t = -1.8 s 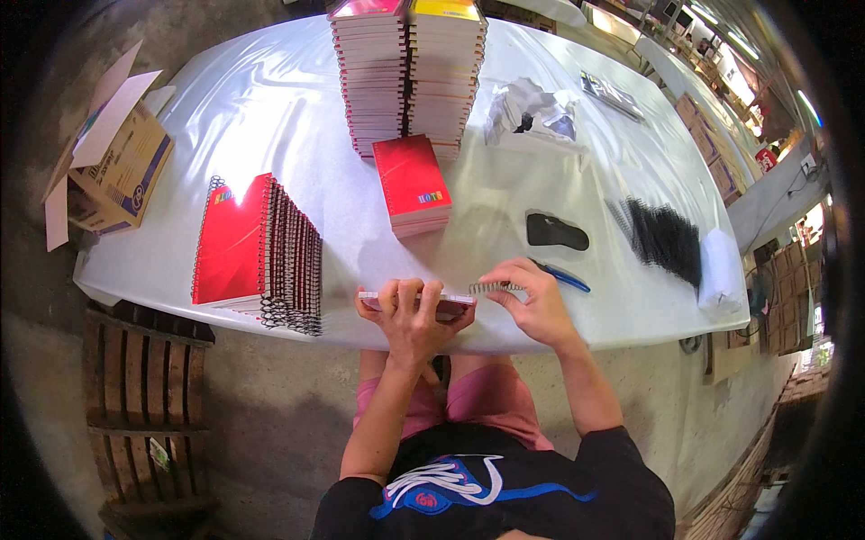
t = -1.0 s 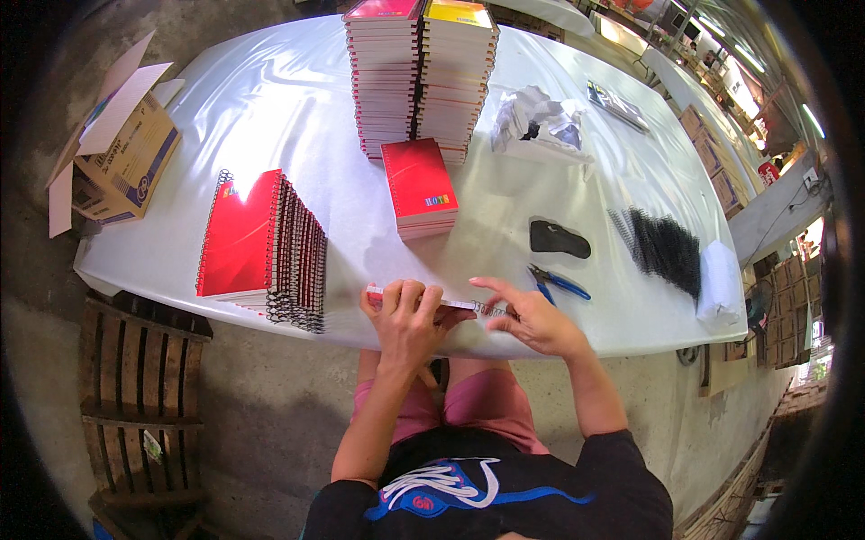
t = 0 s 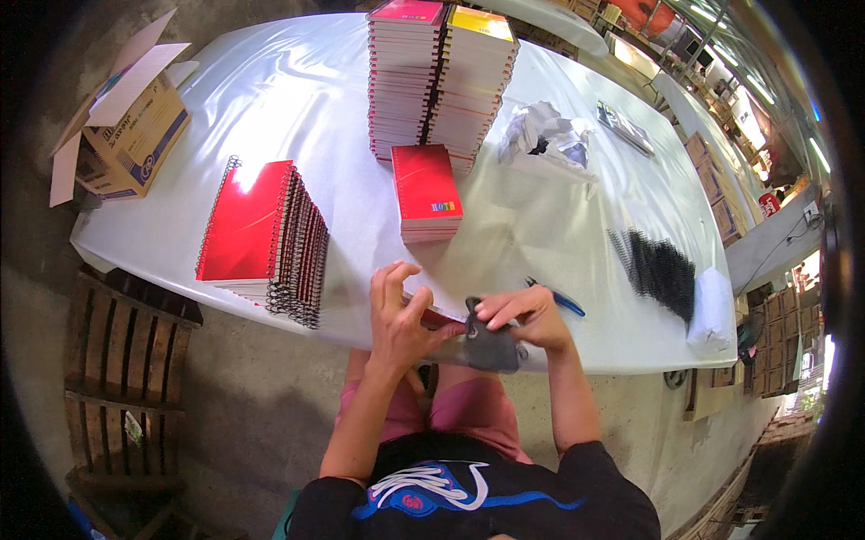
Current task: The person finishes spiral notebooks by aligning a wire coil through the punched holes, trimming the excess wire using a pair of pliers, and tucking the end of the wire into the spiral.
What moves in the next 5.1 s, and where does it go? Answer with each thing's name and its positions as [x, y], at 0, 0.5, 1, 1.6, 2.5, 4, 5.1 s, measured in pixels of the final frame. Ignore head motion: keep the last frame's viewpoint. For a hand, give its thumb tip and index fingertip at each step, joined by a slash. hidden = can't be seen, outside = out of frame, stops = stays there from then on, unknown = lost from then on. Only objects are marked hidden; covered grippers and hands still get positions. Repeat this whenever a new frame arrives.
red notebook: [432, 319] [437, 318] [435, 315] [438, 317] [454, 280] [340, 317] [247, 213]
black wire coil: [506, 346] [496, 331] [475, 323] [450, 311] [464, 278] [317, 294] [215, 205]
black rubber pad: [491, 339] [490, 306] [482, 315] [440, 290] [562, 248] stops
blue-handled pliers: [557, 298] [557, 298] [557, 298] [557, 298] [509, 341] [548, 309] [548, 309]
left hand: [464, 326]/[425, 304] [462, 332]/[425, 306] [457, 313]/[406, 266] [452, 328]/[405, 268] [445, 302]/[435, 278] [309, 376]/[231, 361] [185, 260]/[217, 220]
right hand: [512, 317]/[505, 312] [499, 318]/[487, 307] [490, 315]/[473, 302] [453, 295]/[430, 279] [487, 357]/[499, 319] [415, 260]/[451, 178] [288, 150]/[275, 153]

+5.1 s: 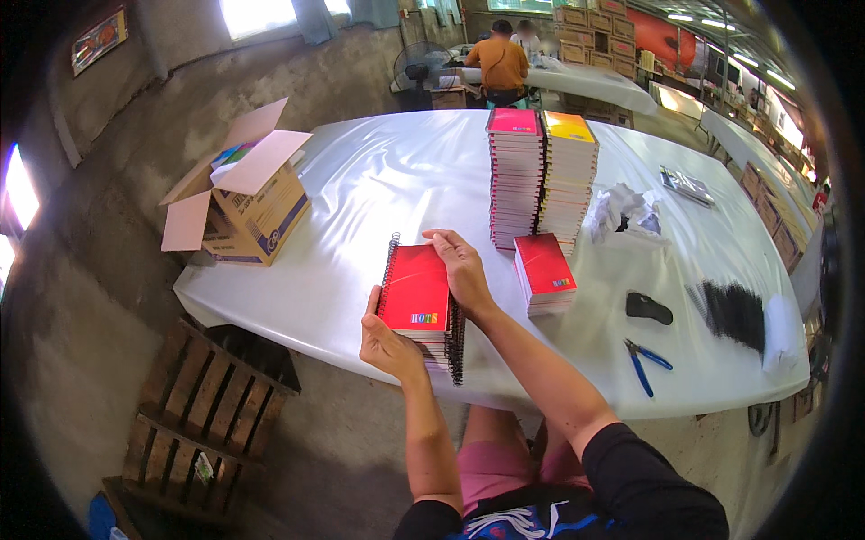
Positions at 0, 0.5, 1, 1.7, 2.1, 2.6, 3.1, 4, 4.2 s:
red notebook: [545, 263] [545, 263] [552, 254] [547, 338] [562, 365] [555, 369] [555, 367] [558, 373] [561, 373]
black wire coil: hidden hidden hidden hidden hidden hidden [594, 362] [607, 372] [616, 386]
left hand: [360, 318]/[378, 291] [323, 401]/[304, 362] [532, 414]/[511, 394] [542, 347]/[549, 335] [571, 376]/[560, 354] [579, 371]/[566, 359] [581, 373]/[565, 354] [584, 381]/[568, 362] [582, 380]/[566, 364]
right hand: [436, 240]/[422, 242] [539, 242]/[561, 220] [546, 268]/[572, 250] [648, 303]/[662, 278] [694, 314]/[697, 297] [674, 303]/[668, 294] [597, 371]/[588, 357] [602, 377]/[598, 361] [613, 354]/[608, 346]

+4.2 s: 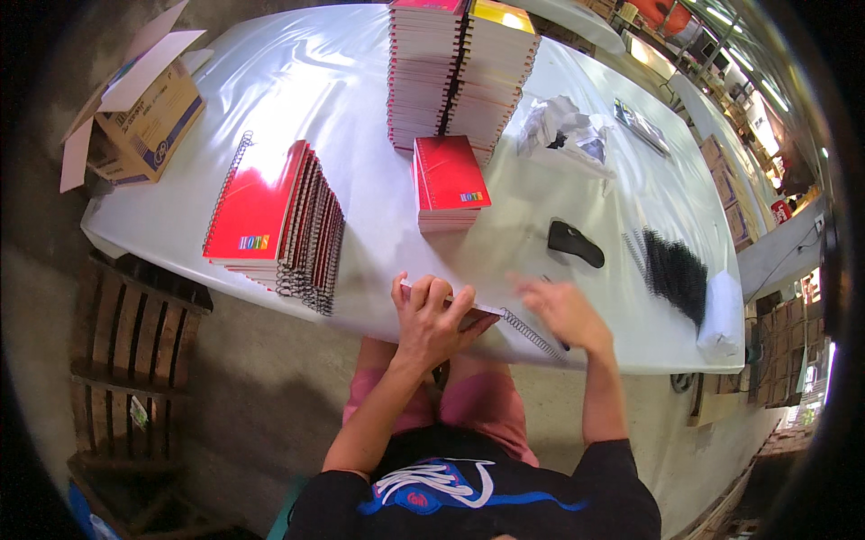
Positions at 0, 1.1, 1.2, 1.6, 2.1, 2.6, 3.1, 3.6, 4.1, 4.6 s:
red notebook: [456, 310] [458, 311] [452, 309] [456, 307] [461, 303] [471, 303] [471, 260] [464, 260] stops
black wire coil: [527, 332] [520, 337] [527, 351] [501, 317] [481, 307] [484, 289] [480, 259] [472, 257] [476, 250] [467, 225]
black rubber pad: [574, 244] [512, 305] [498, 336] [517, 315] [451, 277] [565, 246] [572, 249] stops
blue-handled pliers: [560, 333] [560, 333] [560, 333] [560, 333] [560, 333] [560, 333] [524, 335] [490, 328] [473, 350] [568, 308]
left hand: [487, 318]/[466, 296] [474, 319]/[452, 300] [473, 315]/[451, 298] [476, 312]/[436, 276] [478, 316]/[426, 265] [449, 277]/[437, 274] [457, 292]/[449, 274] [447, 292]/[440, 277] [452, 292]/[446, 283] [396, 273]/[389, 245]
right hand: [527, 293]/[522, 281] [518, 306]/[493, 290] [516, 324]/[488, 315] [506, 306]/[490, 288] [475, 285]/[453, 271] [569, 267]/[573, 240] [508, 344]/[519, 310] [468, 342]/[482, 300] [491, 342]/[460, 330] [552, 316]/[572, 290]

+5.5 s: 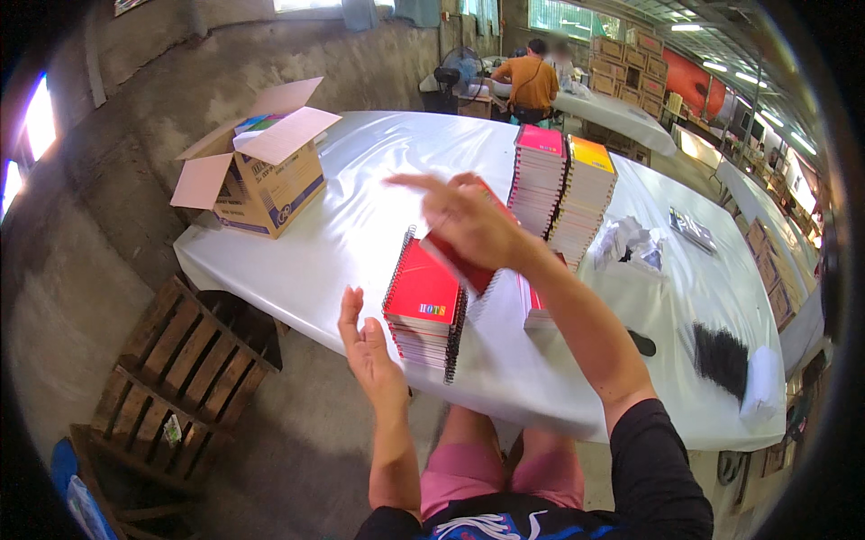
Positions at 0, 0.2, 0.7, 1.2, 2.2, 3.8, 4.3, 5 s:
red notebook: [470, 238] [419, 281] [429, 272] [428, 276] stops
red notebook: [538, 292] [538, 292] [538, 292] [538, 292] [559, 305] [525, 388] [536, 379] [535, 383]
black wire coil: [495, 274] [453, 288] [460, 278] [457, 282] stops
black wire coil: hidden hidden hidden hidden hidden [623, 349] [576, 377] [584, 389]
left hand: [371, 319]/[350, 289] [378, 306]/[374, 282] [370, 289]/[391, 266] [374, 303]/[390, 271] [534, 348]/[526, 324] [557, 387]/[546, 370] [565, 385]/[548, 366] [567, 391]/[548, 376]
right hand: [430, 214]/[393, 177] [401, 251]/[375, 212] [469, 216]/[440, 230] [455, 226]/[436, 235] [584, 330]/[592, 330] [616, 357]/[625, 335] [574, 387]/[574, 365] [580, 389]/[576, 383]

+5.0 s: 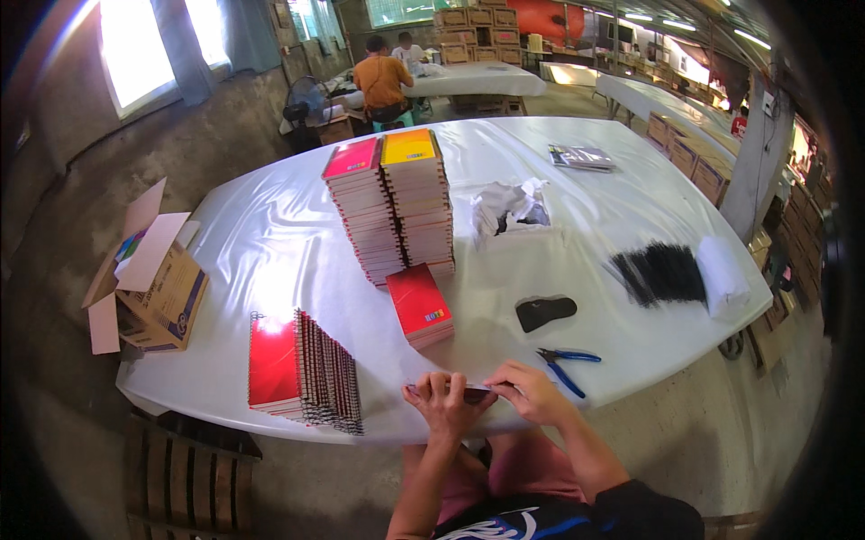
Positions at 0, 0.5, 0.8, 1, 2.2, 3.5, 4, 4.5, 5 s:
red notebook: [457, 394] [454, 393] [457, 392] [465, 394] [463, 409] [469, 402] [469, 383] [459, 366] [449, 360]
black wire coil: [500, 387] [495, 386] [506, 385] [514, 388] [517, 409] [478, 396] [478, 372] [466, 358] [461, 353]
black rubber pad: [545, 312] [545, 312] [545, 312] [545, 312] [498, 382] [464, 363] [567, 308] stops
blue-handled pliers: [564, 364] [564, 364] [564, 364] [564, 364] [564, 364] [564, 364] [562, 367] [580, 360] [487, 415]
left hand: [491, 390]/[461, 386] [486, 386]/[460, 381] [489, 387]/[460, 377] [492, 393]/[463, 383] [482, 406]/[454, 400] [473, 399]/[428, 386] [448, 383]/[433, 371] [457, 381]/[441, 378] [462, 387]/[445, 385]
right hand: [496, 389]/[489, 385] [488, 393]/[493, 382] [499, 388]/[495, 378] [514, 380]/[505, 372] [516, 389]/[497, 383] [494, 361]/[473, 350] [560, 381]/[565, 345] [564, 379]/[567, 348] [493, 437]/[479, 410]

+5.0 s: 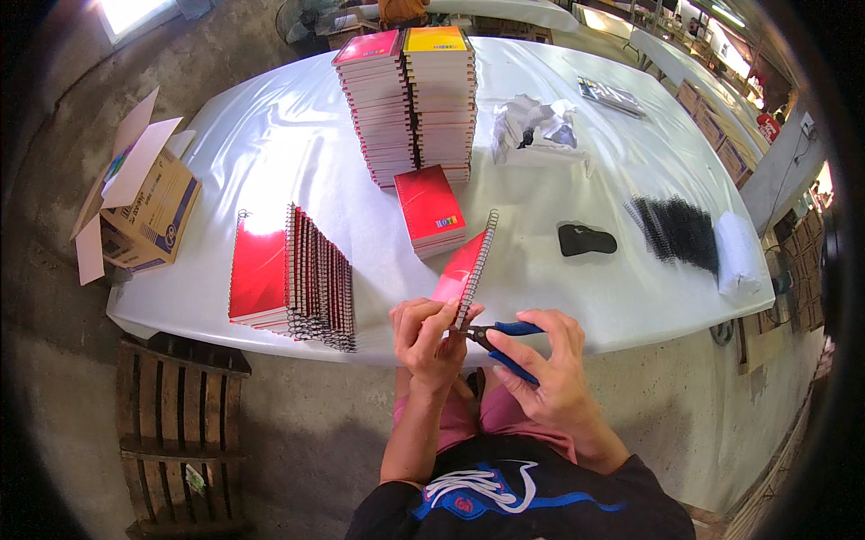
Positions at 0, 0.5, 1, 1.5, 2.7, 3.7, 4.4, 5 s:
red notebook: [462, 274] [459, 273] [447, 292] [368, 242] [259, 261] stops
red notebook: [430, 204] [430, 204] [430, 204] [430, 204] [430, 204] [453, 305] [451, 318] [454, 321]
black wire coil: [477, 267] [481, 267] [427, 259] [331, 234] [230, 261] stops
blue-handled pliers: [503, 343] [503, 372] [567, 296] [580, 300] stops
left hand: [473, 306]/[456, 301] [481, 313]/[463, 314] [390, 323]/[351, 306] [271, 390]/[226, 366] [234, 349]/[212, 321] [439, 306]/[448, 298] [486, 311]/[458, 304] [493, 319]/[466, 306]
right hand: [502, 369]/[493, 336] [515, 378]/[490, 352] [558, 306]/[571, 275] [401, 197]/[419, 130] [355, 169]/[373, 128] [623, 241]/[633, 218] [649, 215]/[643, 198] [502, 322]/[492, 309]

